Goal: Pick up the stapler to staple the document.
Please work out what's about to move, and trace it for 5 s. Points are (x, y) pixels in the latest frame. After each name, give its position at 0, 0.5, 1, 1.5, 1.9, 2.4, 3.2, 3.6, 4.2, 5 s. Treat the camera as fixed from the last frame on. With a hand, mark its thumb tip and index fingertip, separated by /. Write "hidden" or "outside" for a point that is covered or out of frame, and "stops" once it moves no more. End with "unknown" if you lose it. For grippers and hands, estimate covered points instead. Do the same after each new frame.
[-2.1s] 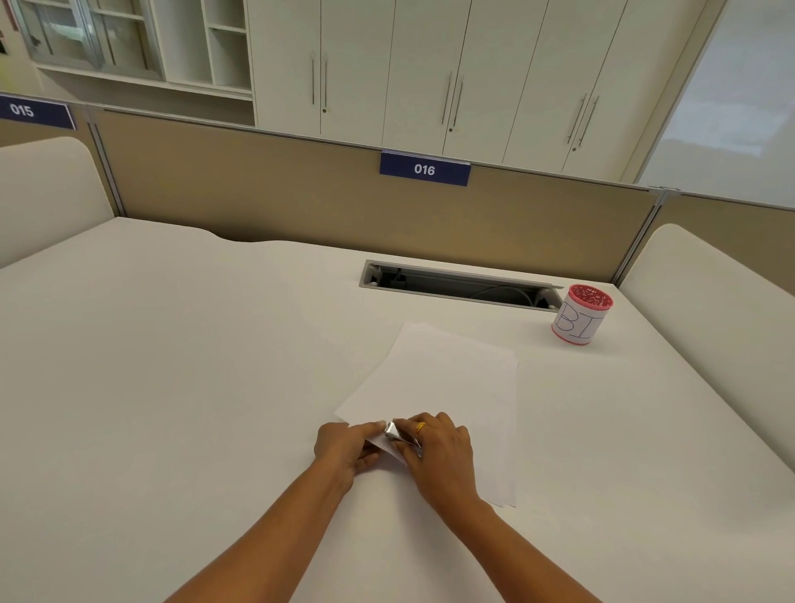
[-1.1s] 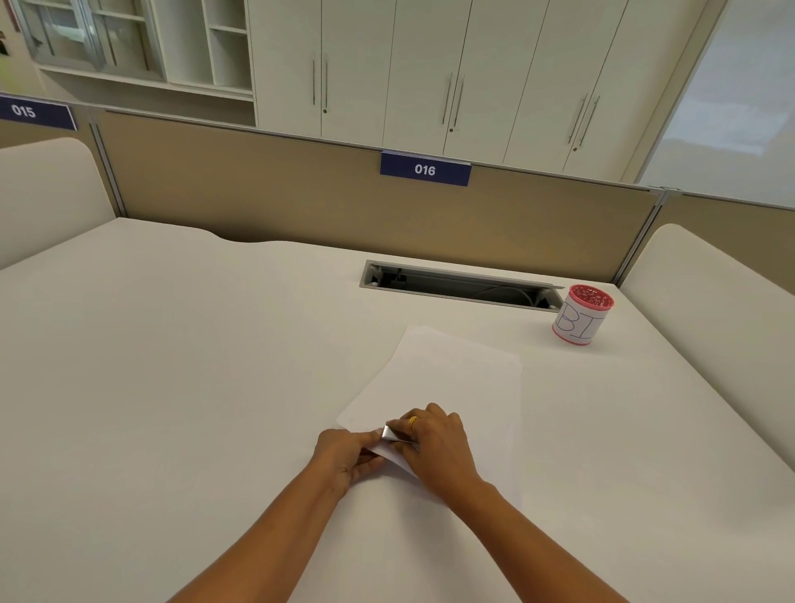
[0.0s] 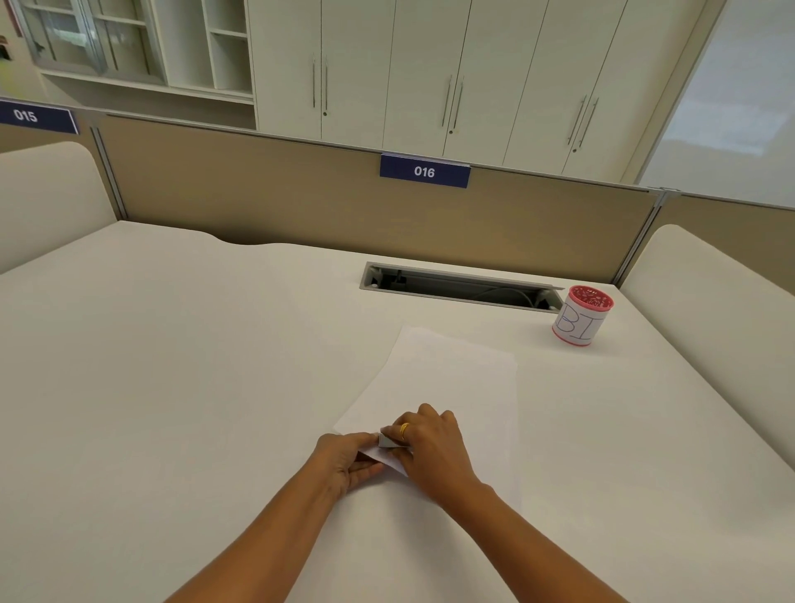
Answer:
stack of white printed papers: (441, 395) (440, 396) (439, 397) (439, 398) (439, 399) (437, 397) (436, 397) (434, 395) (430, 384) (389, 327)
pink and silver stapler: (390, 441) (408, 439) (425, 436) (441, 434) (440, 436) (441, 433) (427, 500) (420, 429) (426, 421) (428, 488)
left hand: (381, 444)/(381, 444) (382, 452)/(383, 452) (381, 454)/(385, 451) (381, 451)/(383, 450) (380, 454)/(383, 452) (381, 453)/(383, 451) (376, 438)/(367, 439) (374, 429)/(365, 426) (394, 436)/(391, 405) (378, 370)/(375, 370)
right hand: (366, 441)/(379, 447) (389, 461)/(380, 456) (397, 459)/(385, 448) (396, 455)/(388, 454) (400, 437)/(386, 453) (397, 444)/(387, 453) (413, 434)/(398, 410) (386, 449)/(392, 414) (413, 485)/(402, 460) (400, 402)/(387, 428)

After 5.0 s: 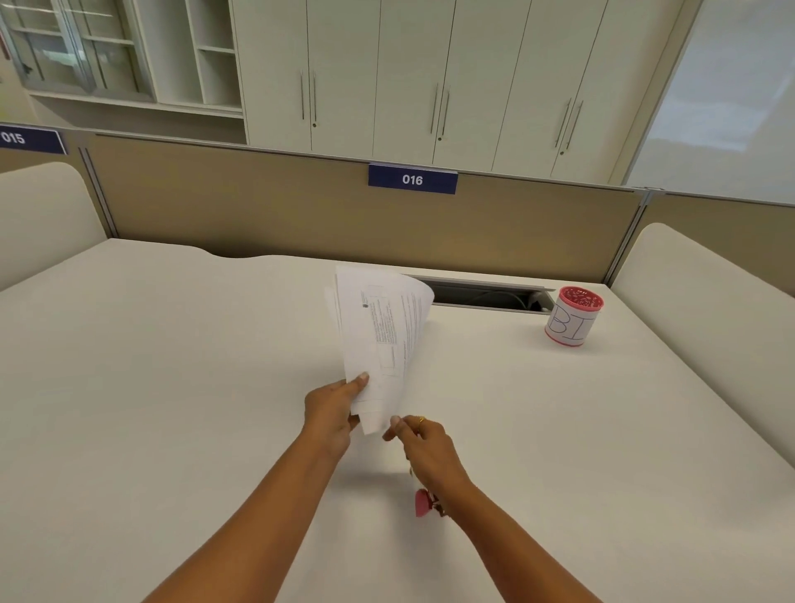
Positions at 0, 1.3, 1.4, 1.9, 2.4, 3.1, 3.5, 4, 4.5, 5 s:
stack of white printed papers: (380, 336) (423, 380) (423, 391) (419, 390) (412, 388) (430, 392) stops
pink and silver stapler: (424, 496) (470, 460) (475, 473) (467, 446) (444, 440) (401, 429) (398, 431) (398, 433) (396, 434) (407, 432)
left hand: (370, 379)/(367, 379) (386, 402)/(383, 401) (386, 416)/(383, 413) (364, 418)/(359, 422) (371, 426)/(363, 429) (376, 423)/(374, 426) (378, 429)/(377, 430) stops
right hand: (393, 410)/(381, 437) (462, 394)/(472, 412) (463, 405)/(477, 427) (472, 440)/(466, 429) (438, 421)/(438, 434) (394, 424)/(397, 407) (394, 431)/(396, 412) (388, 437)/(390, 420) (389, 432)/(389, 415) (400, 432)/(403, 412)

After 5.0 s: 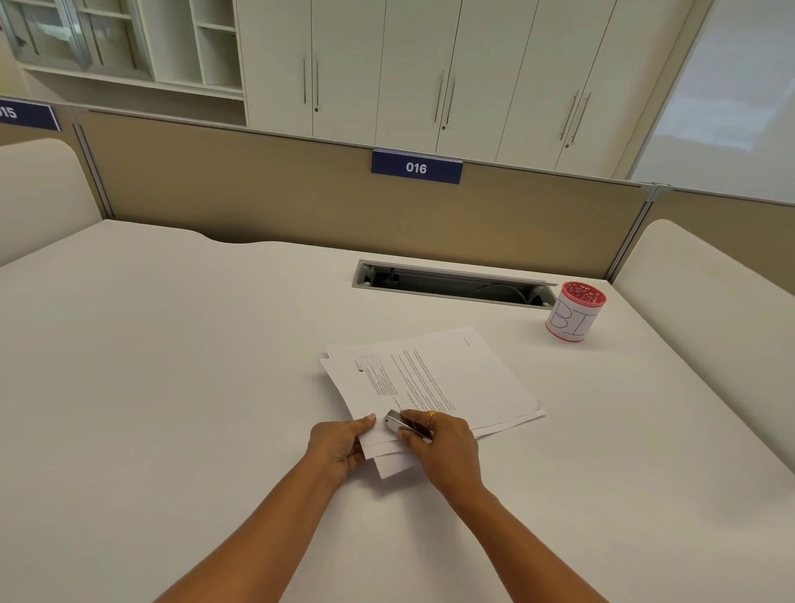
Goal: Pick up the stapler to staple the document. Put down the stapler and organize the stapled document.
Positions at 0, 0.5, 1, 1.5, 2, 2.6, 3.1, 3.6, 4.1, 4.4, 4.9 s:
stack of white printed papers: (429, 387) (405, 384) (392, 380) (395, 381) (401, 375) (404, 374) (407, 371) (402, 365) (405, 364) (413, 371) (419, 372)
pink and silver stapler: (406, 425) (467, 423) (506, 418) (505, 416) (504, 426) stops
left hand: (381, 422)/(374, 423) (359, 419)/(351, 419) (348, 416)/(340, 418) (356, 420)/(348, 419) (376, 423)/(371, 422) (375, 420)/(379, 424) (375, 415)/(383, 415) (377, 409)/(390, 421) (375, 408)/(386, 426) (375, 409)/(383, 426) (383, 420)/(384, 436)
right hand: (399, 424)/(402, 404) (489, 408)/(487, 394) (517, 414)/(536, 431) (504, 431)/(514, 433) (396, 413)/(395, 413) (380, 417)/(384, 419) (381, 417)/(387, 432) (388, 420)/(387, 428) (391, 417)/(389, 421) (389, 421)/(389, 429) (390, 421)/(396, 435)

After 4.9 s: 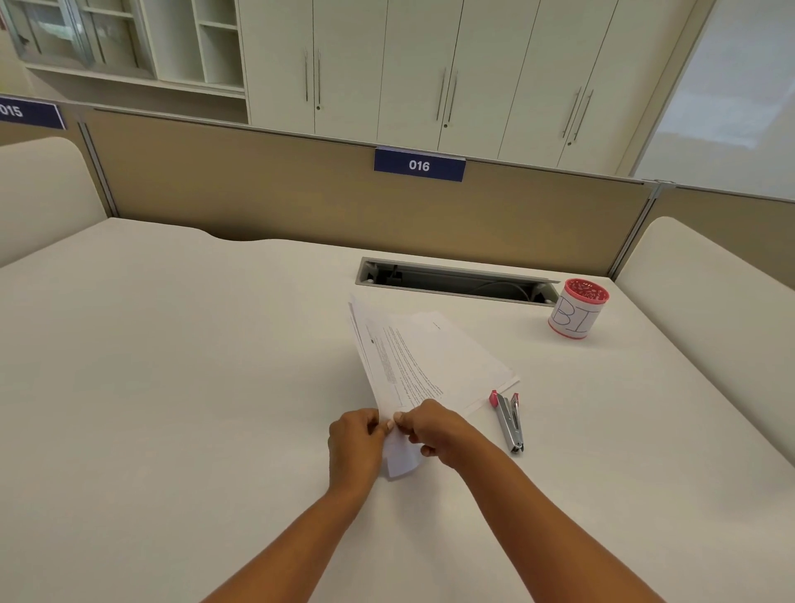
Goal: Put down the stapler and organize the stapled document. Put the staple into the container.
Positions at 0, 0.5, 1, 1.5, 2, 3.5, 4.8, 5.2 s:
stack of white printed papers: (422, 368) (424, 369) (416, 374) (403, 377) (394, 371) stops
left hand: (387, 414)/(389, 431) (388, 415)/(390, 421) (363, 407)/(364, 414) (340, 402)/(314, 388) (376, 406)/(361, 382) (515, 327)/(503, 310) stops
right hand: (394, 416)/(401, 429) (393, 418)/(400, 428) (399, 409)/(397, 422) (450, 411)/(443, 419) (446, 420)/(444, 421) (579, 284)/(582, 283) (594, 285)/(592, 282) (583, 280)/(583, 273)

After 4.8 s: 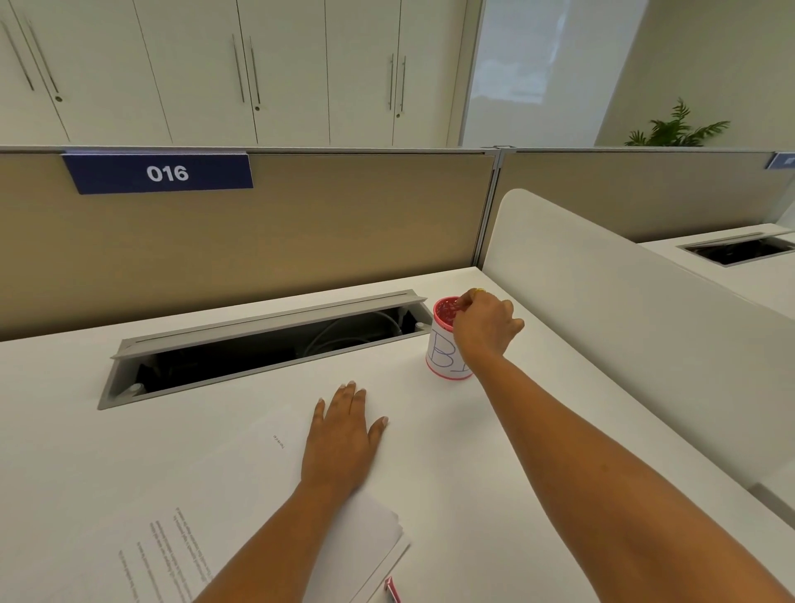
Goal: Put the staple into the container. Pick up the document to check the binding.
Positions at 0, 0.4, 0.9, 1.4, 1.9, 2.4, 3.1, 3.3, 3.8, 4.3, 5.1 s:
stack of white printed papers: (217, 522) (217, 522) (217, 522) (217, 522) (217, 522) (217, 522) (200, 543) (204, 545) (211, 545) (219, 542) (221, 526)
pink and silver stapler: (393, 592) (393, 592) (393, 592) outside outside outside hidden hidden hidden hidden hidden
left hand: (382, 410)/(362, 379) (379, 408)/(358, 379) (333, 472)/(310, 430) outside/(247, 559) outside outside outside outside outside outside outside
right hand: (470, 305)/(465, 300) (455, 309)/(453, 295) (393, 416)/(393, 405) outside/(378, 566) outside (445, 593)/(464, 550) outside/(359, 557) outside/(364, 550) outside/(388, 550) outside/(346, 577) outside

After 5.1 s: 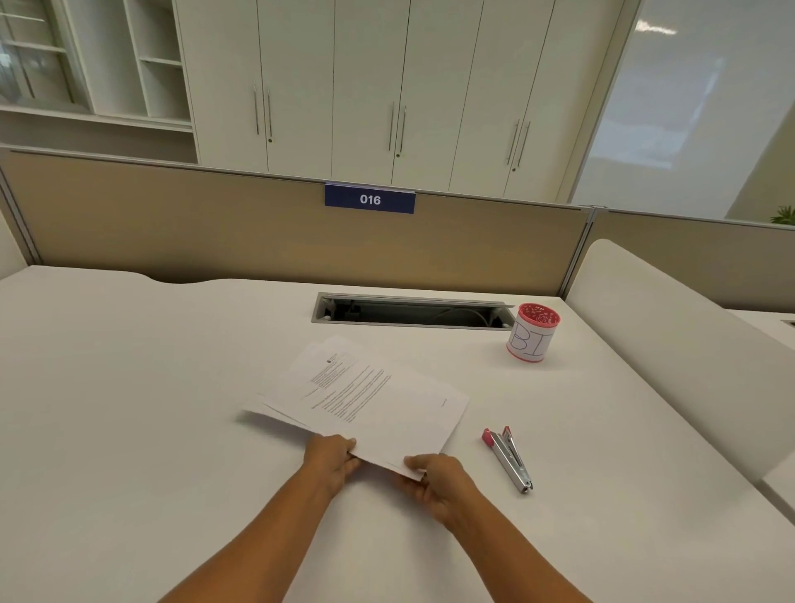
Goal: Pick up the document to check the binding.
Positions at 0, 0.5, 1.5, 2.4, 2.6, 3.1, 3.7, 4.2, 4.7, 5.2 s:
stack of white printed papers: (363, 404) (362, 428) (397, 353) (395, 365) (395, 360) (360, 344) (356, 396) (390, 370) (393, 365) (396, 360)
left hand: (355, 450)/(350, 427) (297, 461)/(307, 446) (333, 373)/(338, 354) (357, 373)/(349, 353) (355, 367)/(349, 349) (333, 363)/(328, 355) (303, 401)/(288, 393) (301, 408)/(298, 393) (311, 413)/(309, 414) (315, 421)/(315, 424)
right hand: (401, 470)/(401, 458) (465, 396)/(440, 428) (447, 386)/(451, 370) (437, 371)/(449, 358) (440, 367)/(451, 355) (443, 392)/(472, 379) (425, 441)/(424, 418) (475, 395)/(472, 377) (464, 423)/(460, 411) (456, 435)/(451, 425)

